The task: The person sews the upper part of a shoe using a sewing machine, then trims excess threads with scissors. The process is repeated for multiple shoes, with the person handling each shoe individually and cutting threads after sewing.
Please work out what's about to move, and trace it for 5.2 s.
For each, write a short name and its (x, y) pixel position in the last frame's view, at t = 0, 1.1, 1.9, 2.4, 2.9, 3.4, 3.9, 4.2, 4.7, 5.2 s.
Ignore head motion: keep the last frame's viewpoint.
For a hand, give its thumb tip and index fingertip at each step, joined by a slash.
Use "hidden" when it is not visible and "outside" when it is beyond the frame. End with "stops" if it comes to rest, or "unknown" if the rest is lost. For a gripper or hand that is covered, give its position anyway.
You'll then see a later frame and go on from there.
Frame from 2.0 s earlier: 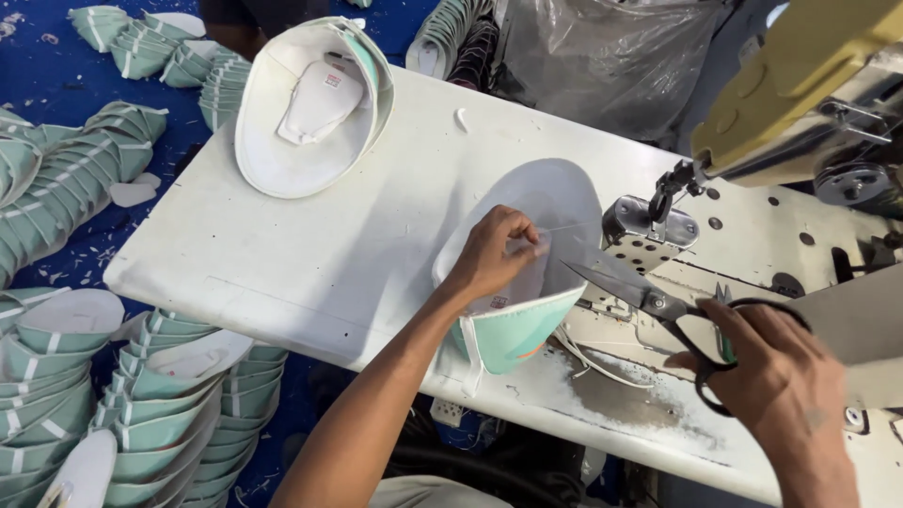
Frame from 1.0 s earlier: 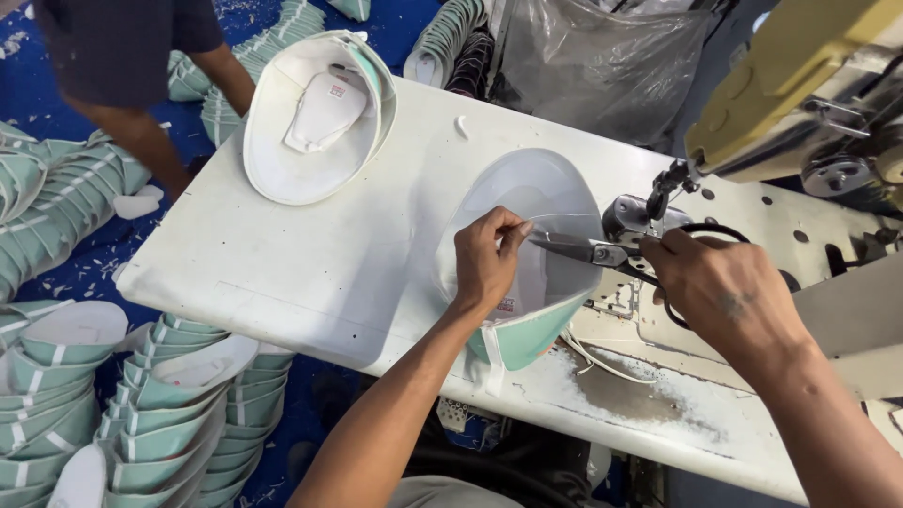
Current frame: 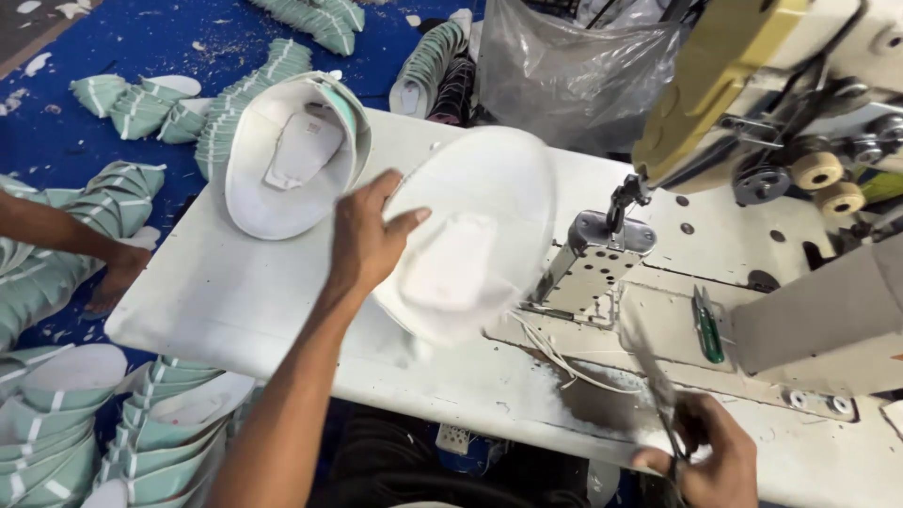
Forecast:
large black-handled scissors: (660, 391) (601, 388) (574, 321) (559, 307) (591, 320) (577, 308) (573, 305) (563, 318) (591, 378) (542, 359)
mint and white shoe upper: (468, 237) (483, 276) (472, 273) (472, 271) (468, 269) (476, 273) (476, 273) (472, 287) (465, 293) (456, 295)
left hand: (431, 224)/(414, 206) (522, 294)/(514, 267) (483, 246)/(476, 247) (484, 245)/(478, 247) (348, 176)/(329, 151) (496, 250)/(505, 245) (513, 251)/(508, 250) (513, 247)/(507, 248) (407, 306)/(365, 276) (436, 314)/(421, 285)
right hand: (619, 456)/(666, 407) (578, 435)/(618, 402) (588, 369)/(607, 319) (582, 351)/(588, 306) (597, 389)/(620, 323) (585, 375)/(610, 311) (592, 355)/(604, 305) (592, 357)/(597, 318) (574, 435)/(619, 383) (527, 417)/(562, 369)

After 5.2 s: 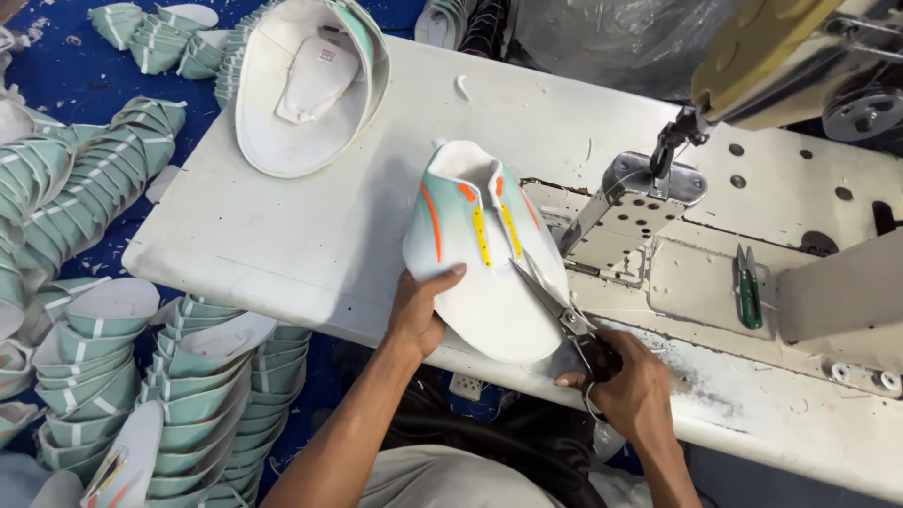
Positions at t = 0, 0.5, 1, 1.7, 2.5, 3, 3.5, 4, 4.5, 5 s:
large black-handled scissors: (576, 325) (576, 326) (576, 349) (562, 330) (559, 329) (554, 324) (573, 334) (574, 333) (587, 324) (609, 324)
mint and white shoe upper: (487, 254) (482, 235) (472, 235) (489, 244) (491, 239) (492, 239) (486, 222) (488, 212) (476, 214) (472, 203)
left hand: (465, 273)/(450, 243) (450, 267)/(445, 231) (445, 279)/(444, 241) (470, 294)/(473, 261) (474, 289)/(478, 261) (477, 288)/(482, 262) (452, 244)/(451, 211) (455, 243)/(448, 209) (442, 239)/(439, 205) (409, 217)/(417, 188)
right hand: (555, 383)/(596, 336) (557, 386)/(604, 332) (556, 439)/(589, 362) (574, 415)/(553, 376) (563, 407)/(545, 371) (543, 387)/(543, 370) (534, 409)/(571, 360) (565, 378)/(592, 347) (568, 378)/(615, 337) (573, 384)/(619, 353)

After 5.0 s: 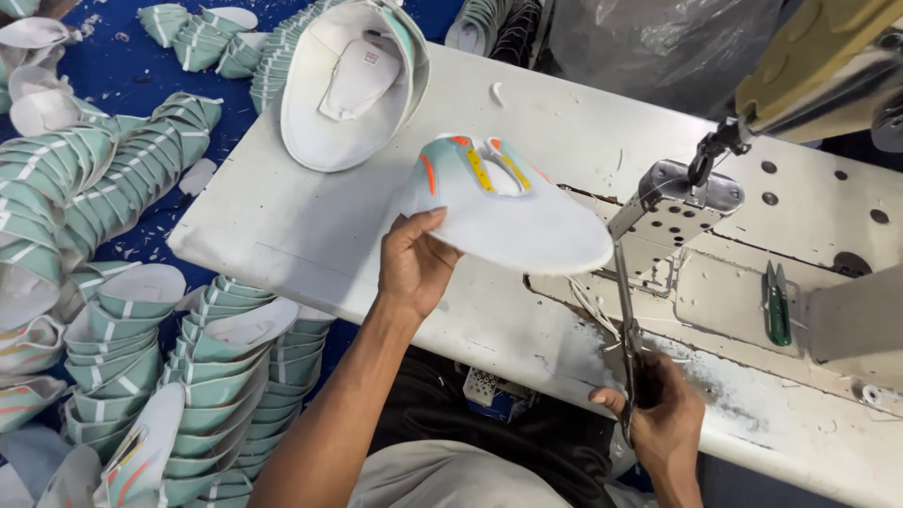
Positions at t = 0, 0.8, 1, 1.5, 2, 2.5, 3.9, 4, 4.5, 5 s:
large black-handled scissors: (629, 336) (632, 271) (616, 247) (588, 301) (597, 338) (608, 340) (560, 321) (549, 320) (560, 325) (559, 333)
mint and white shoe upper: (501, 209) (482, 231) (495, 244) (481, 255) (511, 209) (511, 205) (522, 216) (526, 227) (549, 192) (535, 192)
left hand: (438, 219)/(446, 192) (452, 217)/(452, 200) (450, 240)/(440, 223) (481, 306)/(484, 286) (499, 310)/(501, 288) (504, 305)/(502, 279) (483, 291)/(485, 219) (494, 294)/(497, 223) (514, 314)/(501, 225) (512, 306)/(487, 219)
right hand: (591, 394)/(638, 365) (587, 295)/(619, 276) (559, 288)/(588, 282) (550, 332)/(564, 320) (556, 388)/(617, 342) (576, 375)/(624, 344) (546, 388)/(556, 356) (555, 391)/(536, 361) (614, 383)/(534, 374) (607, 389)/(542, 386)

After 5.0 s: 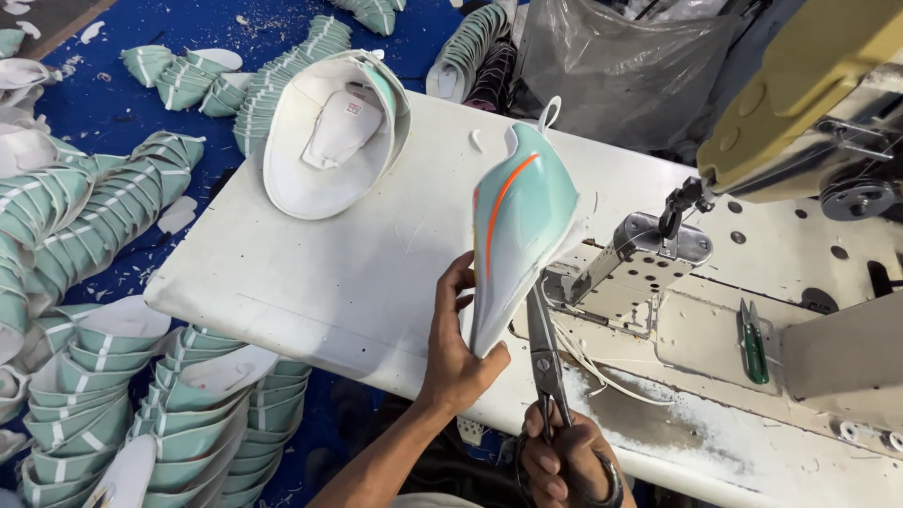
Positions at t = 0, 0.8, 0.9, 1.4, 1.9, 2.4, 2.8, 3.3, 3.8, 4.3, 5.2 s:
large black-handled scissors: (546, 370) (556, 377) (555, 379) (566, 390) (529, 347) (610, 374) (600, 338) (585, 330) (592, 337) (595, 337) (598, 343)
mint and white shoe upper: (519, 233) (523, 239) (525, 240) (490, 259) (496, 213) (508, 216) (523, 214) (537, 232) (528, 236) (534, 246) (530, 247)
left hand: (499, 345)/(473, 259) (506, 344)/(476, 259) (508, 345)/(477, 260) (472, 311)/(460, 259) (469, 277)/(466, 238) (474, 259)/(469, 229) (478, 266)/(474, 244) (493, 278)/(490, 256) (495, 281)/(491, 250) (507, 290)/(505, 257) (513, 296)/(501, 259)
right hand: (594, 428)/(531, 425) (620, 432)/(534, 436) (638, 445)/(535, 438) (629, 482)/(537, 438) (540, 414)/(520, 403) (556, 431)/(616, 383) (558, 388)/(631, 343) (578, 372)/(616, 333) (585, 374)/(628, 339) (603, 370)/(634, 334) (591, 386)/(619, 347)

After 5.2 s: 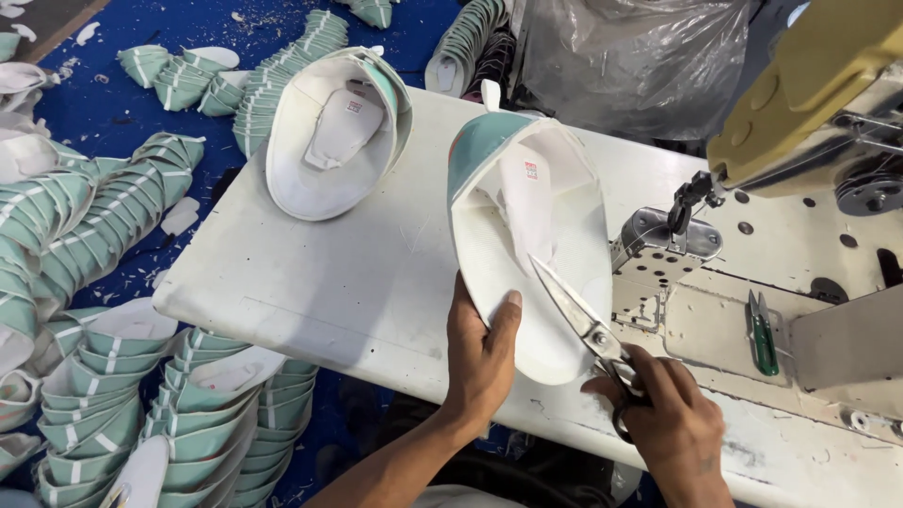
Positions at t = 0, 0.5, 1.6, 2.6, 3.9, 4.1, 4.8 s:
large black-handled scissors: (602, 341) (603, 338) (604, 340) (617, 394) (581, 374) (589, 391) (591, 363)
mint and white shoe upper: (531, 246) (528, 241) (505, 244) (584, 119) hidden hidden hidden
mint and white shoe upper: (334, 134) (334, 134) (334, 134) (345, 142) (433, 210) (477, 241) (516, 246)
left hand: (514, 298)/(502, 260) (512, 293)/(498, 254) (479, 299)/(452, 269) (387, 211)/(370, 190) (387, 260)/(370, 235) (423, 298)/(409, 264) (440, 326)/(428, 283)
right hand: (596, 385)/(623, 345) (589, 385)/(625, 347) (558, 356)/(589, 341) (597, 432)/(620, 410) (569, 406)/(589, 385) (549, 432)/(604, 383) (580, 404)/(628, 354)

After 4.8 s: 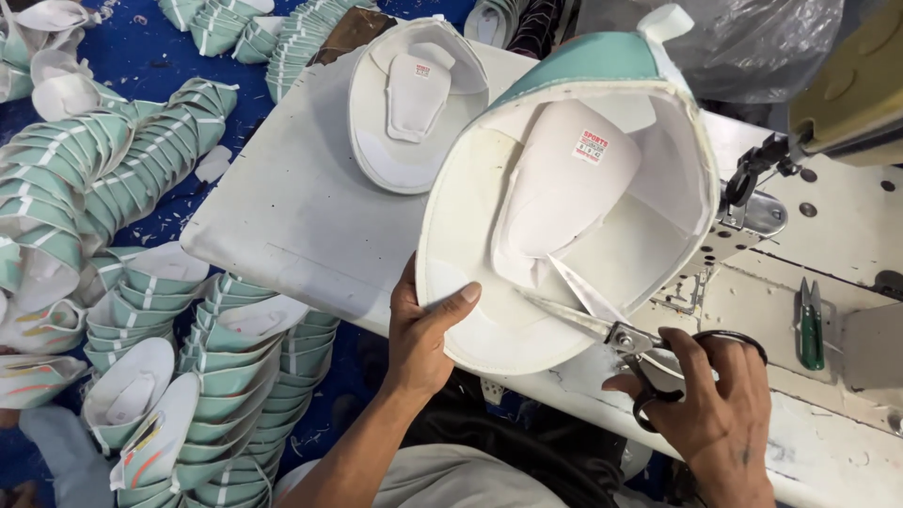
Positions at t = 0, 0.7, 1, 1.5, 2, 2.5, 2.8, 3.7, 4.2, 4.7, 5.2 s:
large black-handled scissors: (628, 339) (636, 343) (635, 344) (627, 355) (599, 318) (598, 321) (602, 328) (608, 337) (602, 340) (603, 350) (585, 348)
mint and white shoe upper: (564, 209) (579, 222) (590, 231) (536, 263) (529, 242) (540, 255) (544, 262) (550, 270) (551, 261) (547, 254) (548, 248)
left hand: (474, 289)/(463, 244) (480, 298)/(470, 262) (485, 301)/(473, 267) (487, 307)/(476, 287) (472, 298)/(461, 268) (478, 299)/(470, 258) (484, 304)/(478, 254) (491, 307)/(481, 265) (498, 304)/(486, 277) (501, 309)/(487, 291) (520, 321)/(505, 315)
right hand: (612, 379)/(670, 332) (621, 389)/(682, 332) (620, 400)/(684, 337) (605, 414)/(662, 349) (581, 385)/(637, 302) (588, 387)/(629, 317) (593, 389)/(631, 328) (611, 380)/(639, 343) (592, 402)/(640, 341) (607, 404)/(630, 359) (582, 407)/(611, 366)

